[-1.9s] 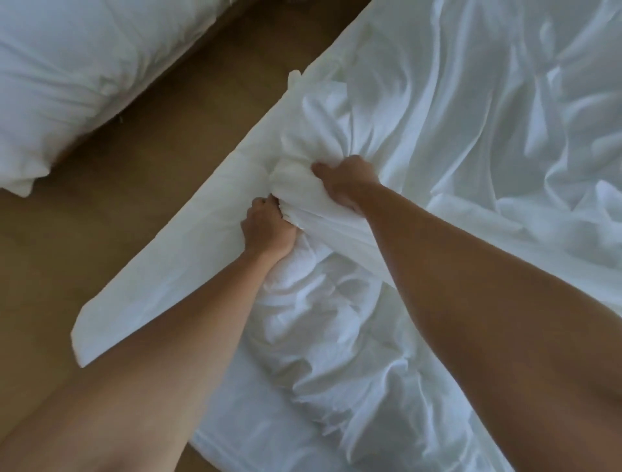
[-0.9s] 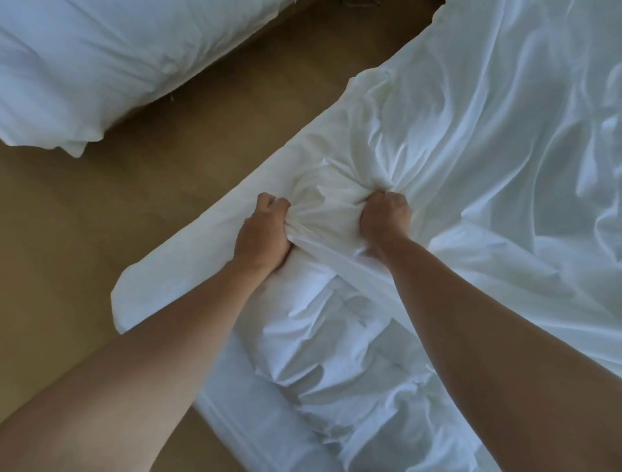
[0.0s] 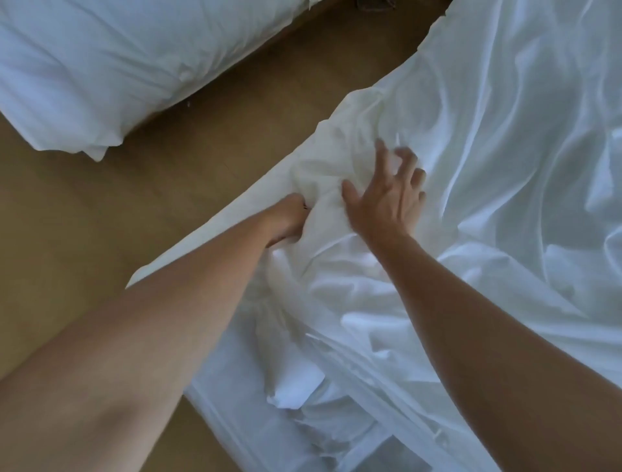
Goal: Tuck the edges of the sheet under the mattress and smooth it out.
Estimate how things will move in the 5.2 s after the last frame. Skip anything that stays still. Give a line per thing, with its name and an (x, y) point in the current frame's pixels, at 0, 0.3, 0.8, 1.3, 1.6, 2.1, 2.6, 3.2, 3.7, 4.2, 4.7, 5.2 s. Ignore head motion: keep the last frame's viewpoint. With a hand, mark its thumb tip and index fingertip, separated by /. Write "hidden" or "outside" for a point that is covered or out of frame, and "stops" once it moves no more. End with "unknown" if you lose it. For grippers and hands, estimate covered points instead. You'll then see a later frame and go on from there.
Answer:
white duvet with cover: (457, 234) (446, 225) (457, 202) (470, 220) (483, 240) (488, 277) outside outside outside outside outside outside
left hand: (320, 218)/(317, 223) (346, 171)/(348, 179) (268, 161)/(298, 170) (295, 150)/(296, 142) (273, 157)/(297, 151) (189, 198)/(184, 185) (337, 296)/(334, 258) (470, 126)/(426, 143) (548, 96)/(586, 100) (463, 144)/(440, 158) (387, 143)/(393, 114) outside
right hand: (353, 184)/(377, 151) (406, 194)/(399, 190) (430, 145)/(448, 147) (427, 195)/(419, 208) (279, 252)/(310, 236) (327, 291)/(336, 323) (383, 330)/(370, 304) (345, 275)/(341, 255) (359, 140)/(372, 148) (377, 195)/(446, 253) (380, 192)/(376, 196) (460, 130)/(486, 169)

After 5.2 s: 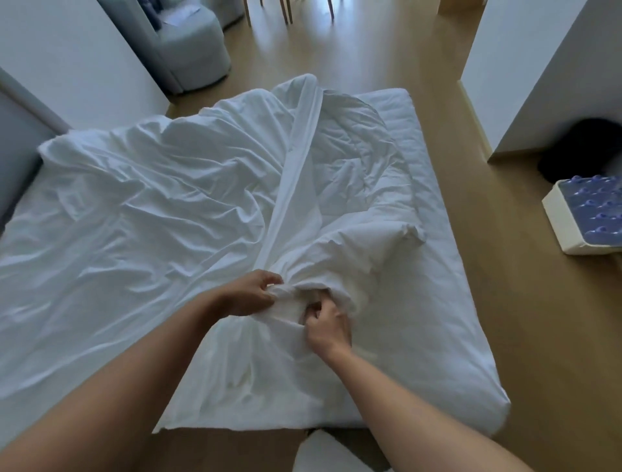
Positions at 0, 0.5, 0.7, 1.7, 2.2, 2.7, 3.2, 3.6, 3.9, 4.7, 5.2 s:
white duvet with cover: (204, 238) (169, 213) (168, 203) (134, 208) (118, 209) (133, 209) (131, 211) (128, 208) (117, 203) (129, 206) (128, 206)
left hand: (271, 299)/(278, 305) (214, 263)/(217, 267) (205, 256)/(207, 255) (197, 249)/(209, 256) (179, 245)/(181, 254) (189, 289)/(206, 281) (177, 283)/(193, 282) (178, 269)/(202, 267) (174, 287)/(182, 288) (200, 283)/(219, 277) (177, 272)/(200, 272)
right hand: (313, 308)/(311, 293) (256, 279)/(257, 261) (235, 277)/(248, 283) (208, 260)/(224, 265) (213, 285)/(205, 275) (194, 284)/(201, 283) (199, 277)/(200, 279) (197, 270)/(199, 267) (205, 291)/(202, 279) (222, 272)/(228, 273) (220, 255)/(219, 263)

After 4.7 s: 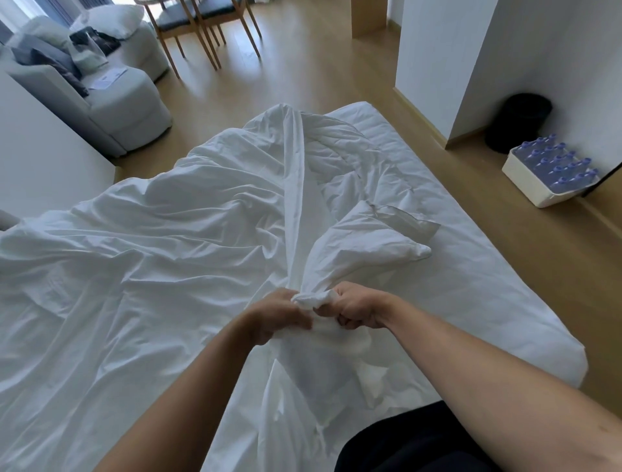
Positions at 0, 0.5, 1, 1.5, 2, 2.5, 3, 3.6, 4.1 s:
left hand: (311, 331)/(315, 319) (279, 328)/(300, 319) (286, 338)/(290, 339) (280, 319)/(299, 322) (287, 317)/(311, 311) (327, 339)/(326, 333) (326, 292)/(334, 308) (339, 319)/(334, 324) (329, 337)/(335, 329)
right hand: (317, 312)/(329, 311) (311, 295)/(317, 303) (307, 296)/(326, 307) (317, 324)/(321, 316) (319, 312)/(326, 309) (317, 318)/(329, 317) (329, 334)/(332, 322) (332, 328)/(335, 318) (338, 336)/(346, 333)

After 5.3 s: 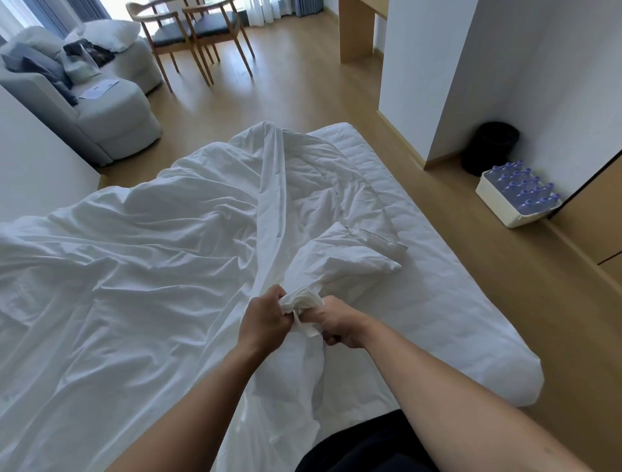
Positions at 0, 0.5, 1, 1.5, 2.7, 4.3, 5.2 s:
white duvet with cover: (190, 282) (185, 287) (187, 282) (196, 276) (251, 260) (193, 310) (222, 291)
left hand: (288, 310)/(285, 307) (269, 307)/(255, 321) (272, 303)/(287, 297) (285, 313)/(288, 307) (355, 346)/(342, 335) (329, 347)/(332, 338) (343, 373)/(347, 364)
right hand: (298, 318)/(307, 319) (304, 306)/(311, 312) (310, 324)/(309, 318) (294, 335)/(294, 318) (344, 316)/(346, 315) (353, 346)/(339, 357) (328, 318)/(319, 298)

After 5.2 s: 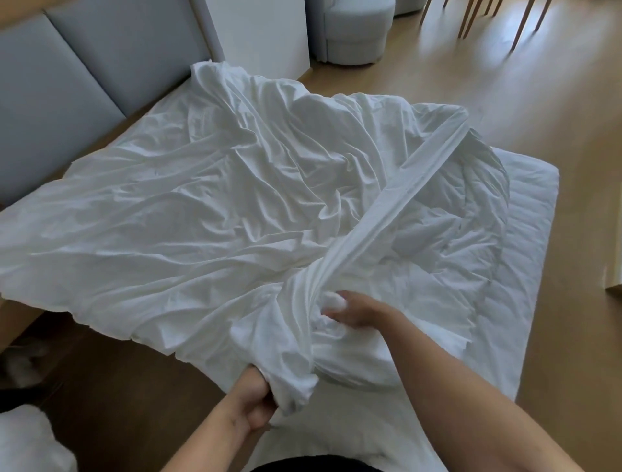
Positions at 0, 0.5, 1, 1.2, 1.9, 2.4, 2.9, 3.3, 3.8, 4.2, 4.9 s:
white duvet with cover: (272, 219) (299, 223) (323, 255) (317, 269) (310, 342) (319, 348) (326, 370) (287, 368) (268, 350) (259, 361) (245, 345)
left hand: (288, 356)/(299, 354) (261, 417)/(268, 397) (292, 442)/(307, 418) (312, 453)/(329, 424) outside outside outside outside (298, 467)/(298, 464) (261, 468)/(270, 457) (213, 412)/(205, 416)
right hand: (322, 311)/(337, 291) (285, 345)/(278, 346) (372, 338)/(329, 353) (336, 394)/(328, 397) (453, 426)/(446, 424) (306, 457)/(302, 426) (290, 462)/(289, 422) (232, 409)/(239, 405) (259, 427)/(270, 413) (229, 447)/(248, 430) (224, 379)/(221, 361)

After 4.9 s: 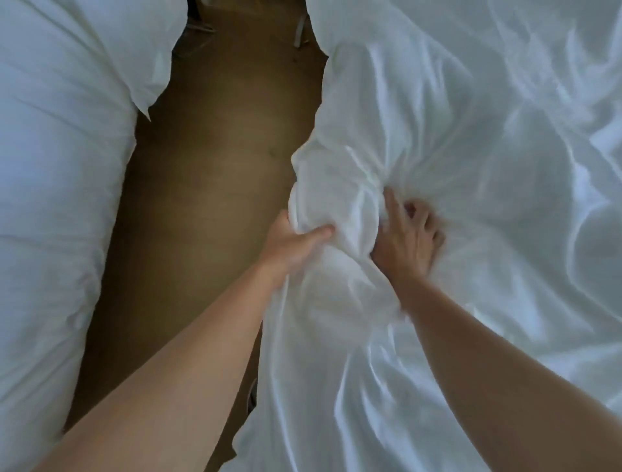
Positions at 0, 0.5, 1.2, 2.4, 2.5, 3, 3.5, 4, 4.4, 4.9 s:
white duvet with cover: (457, 224) (477, 229) (466, 248) (424, 257) (424, 256) (438, 307) (480, 412) outside outside outside
left hand: (332, 225)/(313, 215) (320, 208)/(297, 209) (358, 249)/(351, 241) (306, 248)/(306, 266) (303, 276)/(307, 286) (298, 342)/(297, 346) (290, 460)/(282, 442) outside outside outside
right hand: (369, 214)/(387, 194) (371, 245)/(398, 240) (392, 261)/(407, 235) (358, 240)/(390, 236) (362, 237)/(387, 245) (396, 319)/(425, 304) outside outside outside outside

